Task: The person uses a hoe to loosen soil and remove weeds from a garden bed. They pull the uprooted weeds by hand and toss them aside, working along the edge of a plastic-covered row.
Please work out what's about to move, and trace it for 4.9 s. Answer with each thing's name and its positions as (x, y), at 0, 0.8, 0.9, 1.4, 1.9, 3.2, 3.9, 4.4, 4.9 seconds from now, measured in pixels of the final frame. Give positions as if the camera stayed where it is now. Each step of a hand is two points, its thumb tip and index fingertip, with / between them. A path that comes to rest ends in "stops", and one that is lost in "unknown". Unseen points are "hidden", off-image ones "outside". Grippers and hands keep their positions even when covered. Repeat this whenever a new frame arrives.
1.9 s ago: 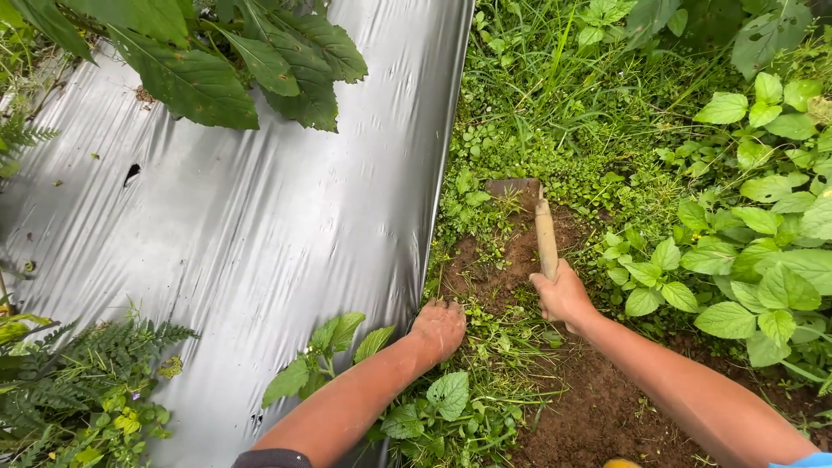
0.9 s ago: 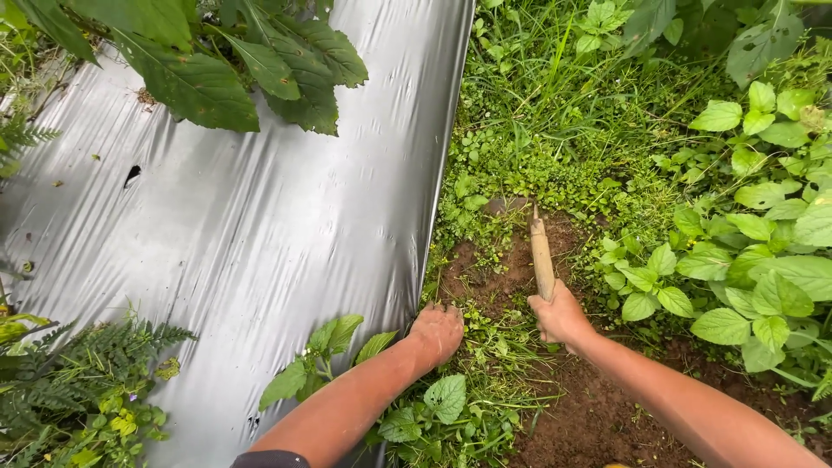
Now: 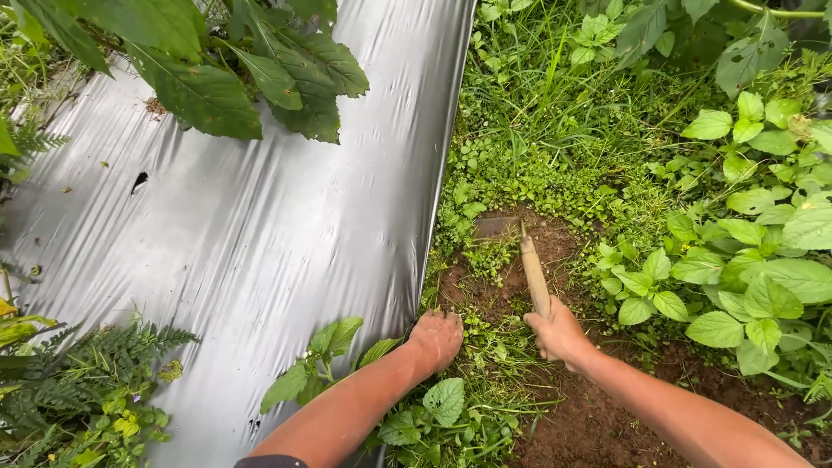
wooden-handled hand hoe: (530, 257) (518, 230) (516, 244) (512, 324) (545, 247) (513, 258) (511, 261) (540, 231) (544, 230)
left hand: (452, 344)/(457, 330) (454, 345)/(459, 329) (455, 344)/(457, 330) (452, 335)/(475, 318) (464, 344)/(466, 315) (463, 340)/(460, 318) (464, 340)/(461, 322) (451, 254)/(467, 213) (454, 227)/(452, 232)
right hand: (531, 319)/(534, 311) (509, 284)/(514, 278) (510, 300)/(517, 293) (524, 392)/(531, 362) (534, 304)/(541, 295) (510, 319)/(513, 310) (505, 322)/(507, 313) (526, 284)/(534, 279) (535, 285)/(539, 284)

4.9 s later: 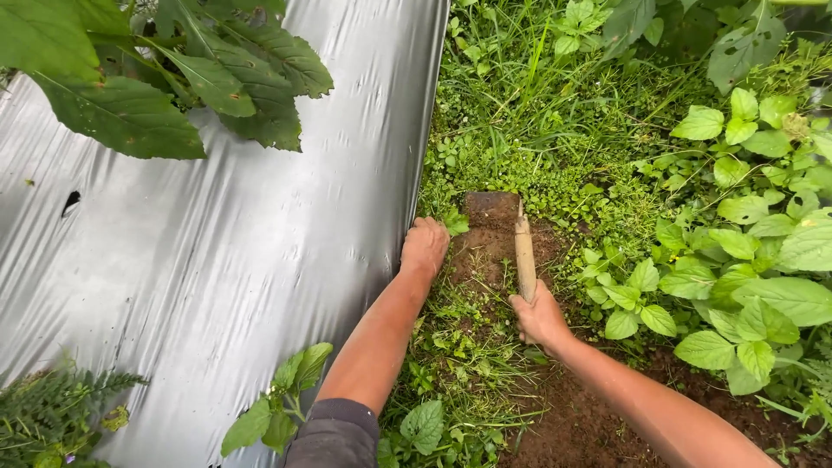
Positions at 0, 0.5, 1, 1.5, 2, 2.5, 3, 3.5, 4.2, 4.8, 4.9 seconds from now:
wooden-handled hand hoe: (523, 239) (524, 241) (526, 242) (524, 244) (528, 261) (521, 339) (491, 294) (504, 329) (557, 370) (539, 384) (539, 375)
pile of loose weeds and grass: (462, 359) (462, 359) (462, 359) (462, 359) (462, 359) (466, 364) (460, 366) (462, 367) (468, 380) (461, 384) (459, 379)
small leafy weed tuft: (445, 221) (451, 221) (443, 227) (424, 261) (446, 286) hidden hidden hidden hidden hidden hidden
left hand: (431, 234)/(429, 240) (427, 248)/(457, 204) (440, 246)/(435, 247) (428, 276)/(446, 243) (451, 306)/(441, 304) (456, 354)/(463, 328) (453, 370)/(474, 313) (463, 362)/(474, 318) (512, 370)/(516, 343) (505, 370)/(510, 334) (495, 379)/(507, 344)
right hand: (514, 298)/(519, 295) (516, 301)/(522, 298) (520, 301)/(526, 294) (517, 302)/(524, 300) (523, 322)/(527, 317) (526, 413)/(534, 398) (500, 359)/(505, 329) (510, 398)/(520, 372) (544, 441)/(551, 429) (539, 465)/(554, 437) (545, 460)/(568, 423)

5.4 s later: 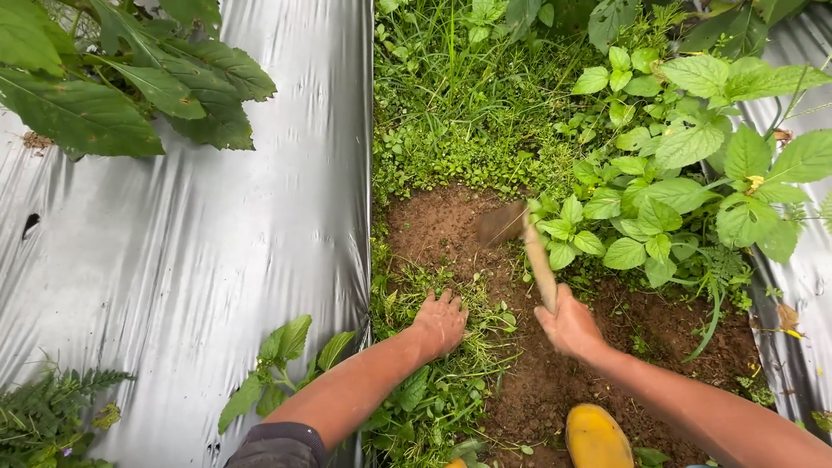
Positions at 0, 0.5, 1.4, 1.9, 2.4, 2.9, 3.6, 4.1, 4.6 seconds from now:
wooden-handled hand hoe: (536, 250) (536, 253) (536, 244) (526, 286) (515, 245) (499, 226) (536, 300) (697, 315) outside
pile of loose weeds and grass: (445, 341) (444, 343) (444, 343) (444, 343) (444, 343) (444, 343) (449, 339) (480, 321) (480, 321)
left hand: (459, 331)/(463, 315) (459, 332)/(465, 311) (457, 328)/(456, 309) (461, 330)/(458, 304) (448, 322)/(448, 317) (449, 321)/(443, 303) (507, 311)/(486, 304) (604, 324)/(581, 319) (731, 319)/(762, 289)
right hand: (542, 313)/(549, 307) (538, 311)/(545, 306) (528, 306)/(540, 299) (523, 348)/(528, 340) (509, 300)/(514, 296) (495, 279)/(499, 276) (546, 357)/(559, 340) (686, 368)/(702, 361) (764, 394)/(790, 409)

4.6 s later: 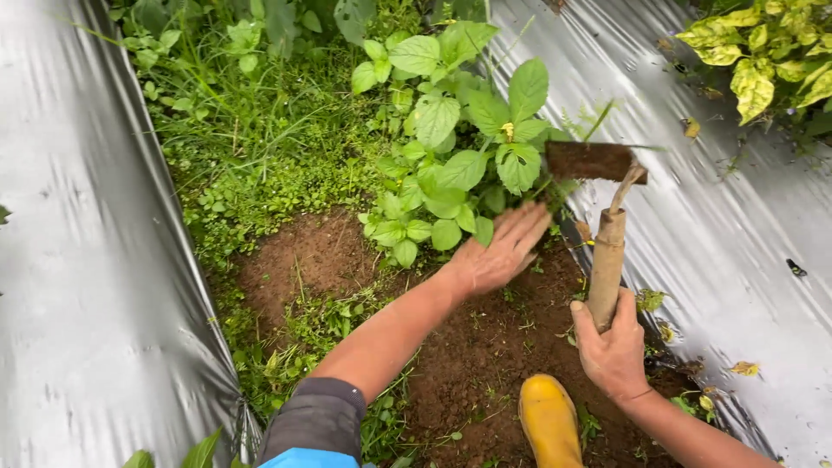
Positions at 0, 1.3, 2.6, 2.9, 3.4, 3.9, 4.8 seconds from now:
wooden-handled hand hoe: (610, 237) (514, 270) (497, 209) (497, 189) (500, 199) (491, 214) (481, 225)
tall broadleaf weed clump: (462, 166) (390, 209) (387, 207) (389, 207) (387, 205) (387, 208) (408, 182)
left hand: (535, 251)/(548, 214) (425, 249)/(445, 230) (421, 248)/(423, 247) (420, 249)/(423, 247) (416, 252)/(417, 251) (412, 254)/(414, 252) (408, 257)/(412, 255)
right hand: (575, 307)/(598, 309) (515, 329)/(532, 324) (499, 270)/(508, 265) (496, 256)/(504, 252) (490, 267)/(507, 260) (492, 275)/(501, 274) (489, 288)/(498, 287)

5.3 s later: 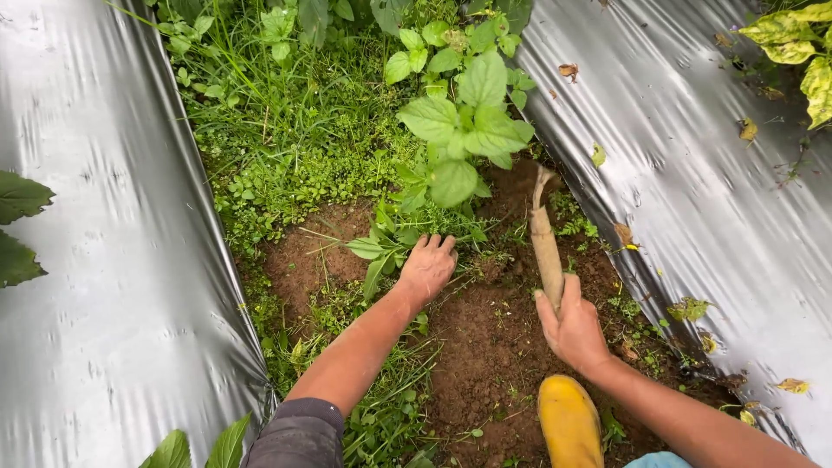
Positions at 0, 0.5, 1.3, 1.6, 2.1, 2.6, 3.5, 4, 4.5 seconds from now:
wooden-handled hand hoe: (541, 229) (537, 243) (524, 222) (524, 268) (517, 262) (510, 236) (516, 241) (523, 254) (505, 218)
tall broadleaf weed clump: (445, 166) (447, 167) (443, 167) (441, 160) (441, 165) (420, 179) (410, 195) (432, 172) (407, 212)
left hand: (438, 266)/(446, 260) (424, 269)/(435, 264) (421, 268)/(421, 268) (421, 267)/(421, 266) (411, 273)/(418, 270) (415, 271)/(414, 271) (418, 281)/(423, 276) (445, 263)/(477, 222) (447, 261)/(457, 250)
right hand: (537, 301)/(548, 297) (530, 316)/(543, 318) (520, 290)/(532, 284) (523, 328)/(537, 325) (525, 320)/(532, 323) (518, 296)/(528, 293) (527, 297)/(533, 301) (530, 315)/(541, 313) (516, 271)/(524, 272)

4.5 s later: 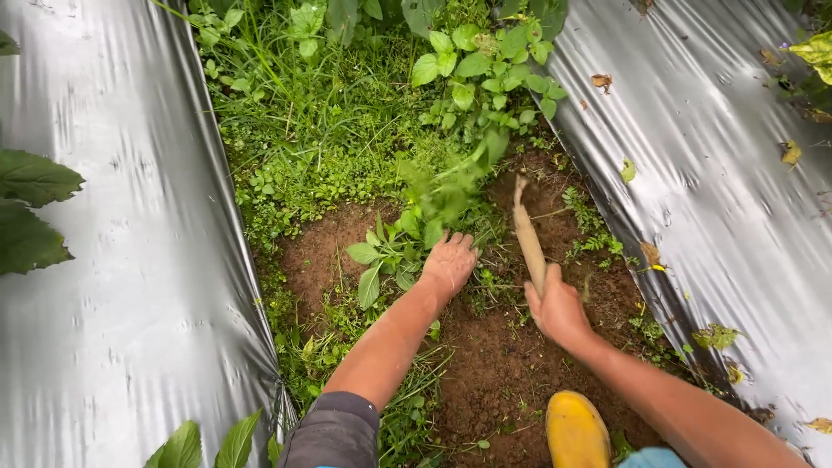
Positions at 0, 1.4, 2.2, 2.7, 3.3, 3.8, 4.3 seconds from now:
wooden-handled hand hoe: (524, 227) (536, 190) (550, 276) (545, 286) (536, 300) (522, 313) (523, 286)
tall broadleaf weed clump: (424, 214) (401, 226) (402, 232) (394, 249) (389, 247) (389, 240) (371, 223)
left hand: (462, 267)/(472, 256) (428, 259)/(448, 243) (410, 284)/(426, 272) (438, 299)/(474, 268) (438, 295)/(476, 281) (436, 301)/(451, 300) (413, 291)/(421, 293)
right hand: (532, 283)/(539, 284) (529, 260)/(540, 256) (549, 341)/(558, 337) (545, 343)/(555, 341) (534, 364)/(540, 355) (528, 376)/(540, 361) (524, 340)/(532, 341)

